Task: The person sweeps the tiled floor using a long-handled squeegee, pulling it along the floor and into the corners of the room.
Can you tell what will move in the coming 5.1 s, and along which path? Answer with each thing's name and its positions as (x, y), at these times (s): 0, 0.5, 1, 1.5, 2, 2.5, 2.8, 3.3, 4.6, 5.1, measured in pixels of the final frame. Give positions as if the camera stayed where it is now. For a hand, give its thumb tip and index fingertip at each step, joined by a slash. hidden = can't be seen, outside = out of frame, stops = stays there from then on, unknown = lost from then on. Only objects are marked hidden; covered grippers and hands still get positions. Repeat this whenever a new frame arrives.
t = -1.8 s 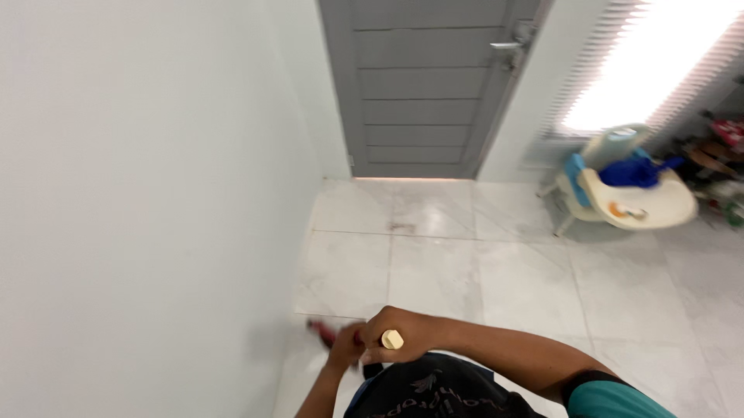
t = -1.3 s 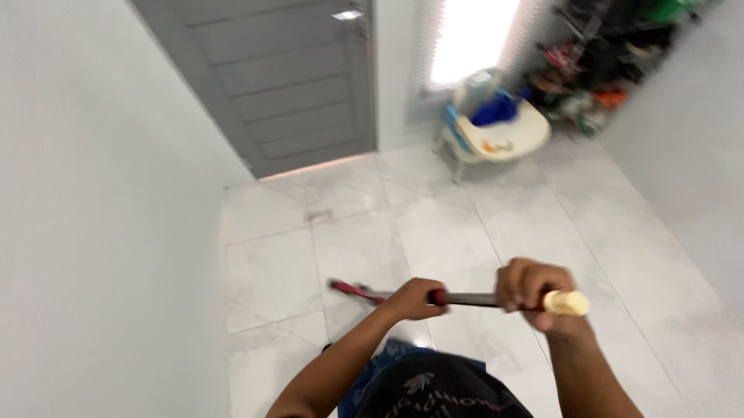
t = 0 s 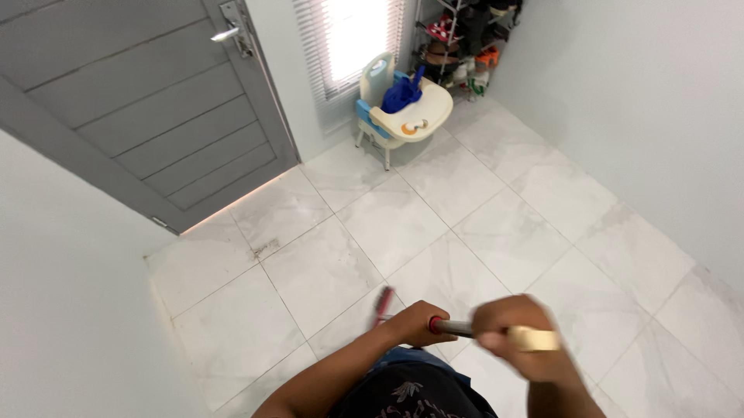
long-handled red broom (squeegee): (437, 325) (393, 315) (543, 312) (516, 268) (572, 273) (590, 232) (520, 213) (606, 113) (627, 94) (558, 133)
left hand: (449, 339)/(432, 334) (402, 324)/(392, 321) (550, 339)/(526, 327) (514, 288)/(513, 282) (567, 290)/(545, 287) (585, 250)/(585, 246) (515, 233)/(501, 232) (606, 155)/(587, 157) (622, 124)/(613, 124) (548, 161)/(539, 158)
right hand: (487, 336)/(501, 350) (403, 325)/(424, 330) (735, 332)/(719, 334) (525, 269)/(545, 278) (712, 253)/(708, 273) (600, 234)/(598, 239) (590, 190)/(599, 206) outside (668, 87)/(685, 88) (618, 104)/(630, 111)

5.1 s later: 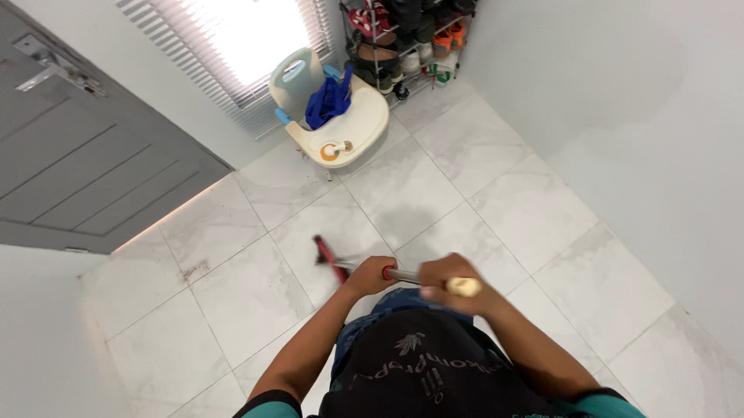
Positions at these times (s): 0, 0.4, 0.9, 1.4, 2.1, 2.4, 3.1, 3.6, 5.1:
long-handled red broom (squeegee): (388, 273) (460, 281) (417, 278) (387, 275) (313, 276) (271, 262) (225, 200) (161, 87) (201, 103)
left hand: (400, 279)/(391, 272) (478, 292)/(462, 281) (431, 283)/(436, 265) (409, 279)/(392, 274) (348, 276)/(349, 265) (317, 255)/(305, 251) (274, 202)/(265, 200) (228, 99)/(221, 97) (249, 104)/(242, 101)
right hand: (422, 294)/(445, 297) (632, 343)/(656, 344) (397, 326)/(428, 315) (490, 295)/(518, 294) (273, 311)/(300, 312) (289, 281)/(318, 297) (189, 170)/(215, 177) (64, 55)/(83, 52) (117, 89)/(132, 81)

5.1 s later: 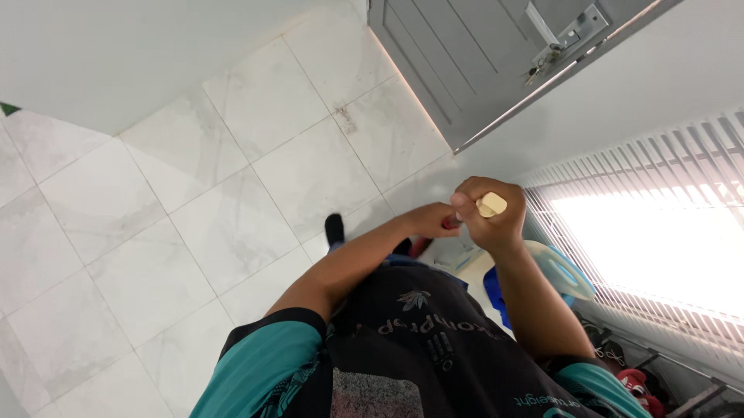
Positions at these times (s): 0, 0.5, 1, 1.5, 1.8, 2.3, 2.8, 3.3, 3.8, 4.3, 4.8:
long-handled red broom (squeegee): (451, 221) (417, 166) (394, 177) (473, 139) (550, 116) (485, 92) (496, 143) (429, 161) (425, 157) (424, 168) (450, 209)
left hand: (459, 236)/(461, 222) (430, 175)/(428, 166) (409, 195)/(422, 176) (475, 165)/(468, 156) (539, 155)/(549, 142) (488, 119)/(488, 113) (490, 168)/(485, 157) (445, 186)/(449, 182) (331, 275)/(316, 277) (345, 313)/(343, 317) (319, 274)/(315, 276)
right hand: (451, 196)/(462, 209) (491, 191)/(484, 186) (376, 140)/(387, 148) (534, 118)/(525, 143) (615, 62)/(620, 86) (514, 51)/(513, 75) (732, 169)/(614, 210) (483, 226)/(487, 234) (463, 193)/(469, 199) (447, 193)/(456, 210) (486, 247)/(495, 266)

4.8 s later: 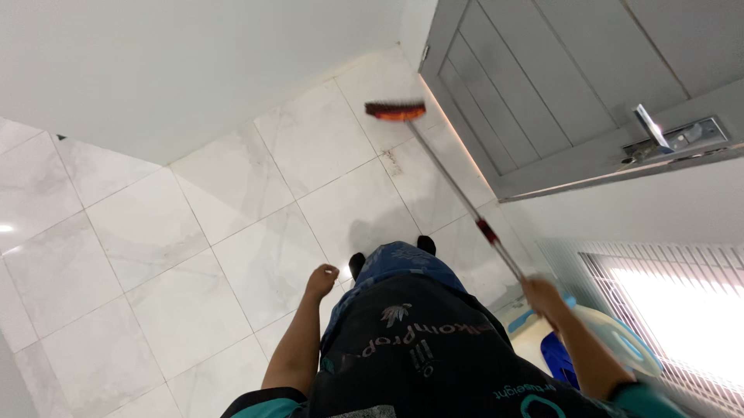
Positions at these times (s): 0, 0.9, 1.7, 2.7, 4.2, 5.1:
long-handled red broom (squeegee): (485, 229) (434, 208) (436, 179) (489, 256) (373, 25) (473, 13)
left hand: (342, 266)/(338, 267) (371, 203)/(377, 192) (460, 202)/(453, 193) (490, 269)/(493, 252) (380, 52)/(374, 47) (461, 53)/(461, 45)
right hand: (516, 274)/(521, 296) (453, 253)/(455, 272) (430, 201)/(438, 196) (711, 299)/(707, 302) outside (511, 14)/(497, 19)

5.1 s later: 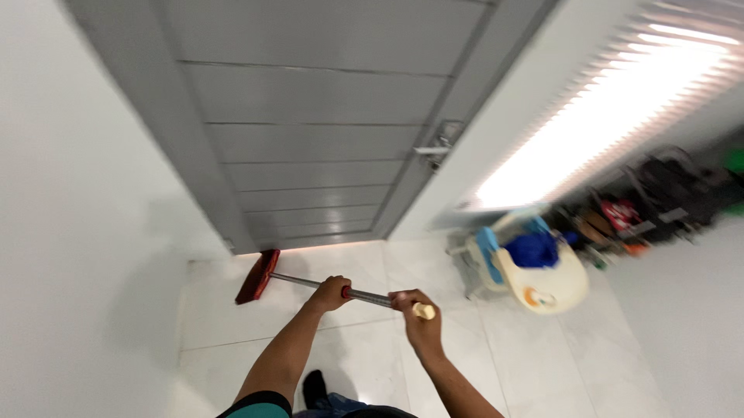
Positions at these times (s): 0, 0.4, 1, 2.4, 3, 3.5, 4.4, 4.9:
long-handled red broom (squeegee): (346, 293) (391, 346) outside outside outside outside outside outside
left hand: (356, 298)/(348, 293) (390, 358)/(382, 347) outside outside outside outside outside outside
right hand: (400, 293)/(395, 303) (467, 379)/(451, 387) outside unknown

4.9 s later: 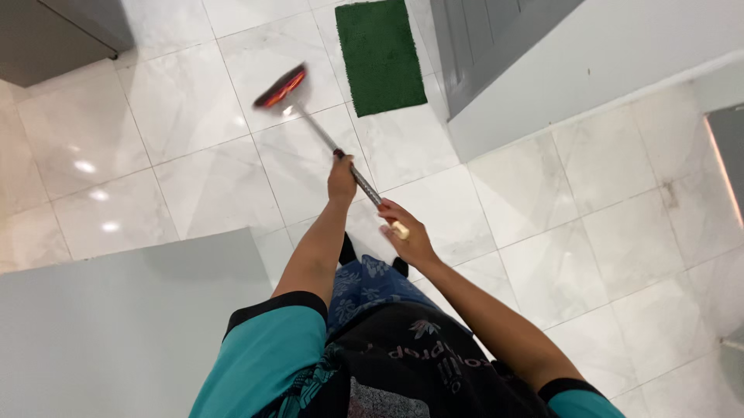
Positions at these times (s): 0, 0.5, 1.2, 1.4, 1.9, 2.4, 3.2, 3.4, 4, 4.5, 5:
long-handled red broom (squeegee): (342, 158) (353, 149) (323, 118) (357, 185) (408, 245) (290, 171) (349, 172) (296, 150) (344, 141) (352, 120) (351, 92)
left hand: (346, 167)/(349, 157) (353, 175)/(362, 153) (223, 274)/(218, 273) (260, 236)/(259, 237) (377, 245)/(413, 213) (303, 184)/(302, 173) (369, 199)/(367, 189) (314, 177)/(307, 167) (357, 165)/(354, 155) (361, 153)/(359, 140) (355, 115)/(356, 106)
right hand: (381, 228)/(379, 217) (357, 197)/(359, 204) (336, 151)/(341, 167) (376, 227)/(381, 248) (455, 344)/(459, 345) (321, 253)/(338, 248) (404, 256)/(389, 247) (368, 198)/(361, 212) (363, 167)/(353, 178) (453, 173)/(427, 182) (370, 118)/(366, 123)

